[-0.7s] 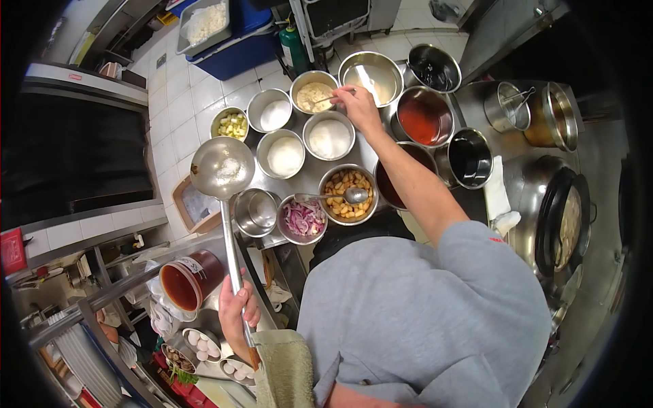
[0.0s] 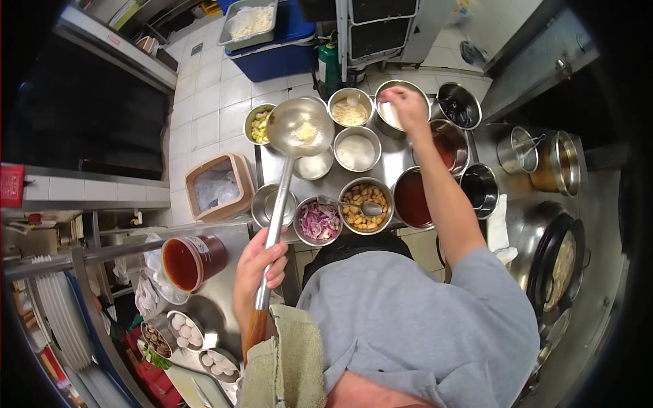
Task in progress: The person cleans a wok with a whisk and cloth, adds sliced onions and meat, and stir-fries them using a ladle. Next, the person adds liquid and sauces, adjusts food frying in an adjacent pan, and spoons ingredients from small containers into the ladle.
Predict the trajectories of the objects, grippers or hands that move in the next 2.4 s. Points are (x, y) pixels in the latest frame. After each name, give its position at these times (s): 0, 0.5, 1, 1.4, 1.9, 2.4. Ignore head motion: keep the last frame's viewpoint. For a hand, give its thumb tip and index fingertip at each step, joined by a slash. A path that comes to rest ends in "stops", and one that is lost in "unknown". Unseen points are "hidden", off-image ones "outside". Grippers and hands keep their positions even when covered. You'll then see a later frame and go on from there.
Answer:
large steel ladle with wooden handle: (285, 182) (239, 192) (272, 161) (313, 151) (273, 161) (267, 167)
small metal seasoning spoon: (369, 96) (361, 112) (376, 100) (377, 90) (359, 110) (365, 109)
left hand: (279, 248)/(285, 229) (244, 257)/(245, 239) (273, 216)/(275, 201) (306, 202)/(310, 190) (270, 226)/(273, 208) (262, 230)/(265, 213)
right hand: (389, 93)/(383, 92) (372, 107)/(368, 109) (396, 96)/(389, 97) (394, 89)/(387, 88) (372, 105)/(369, 107) (376, 102)/(370, 106)

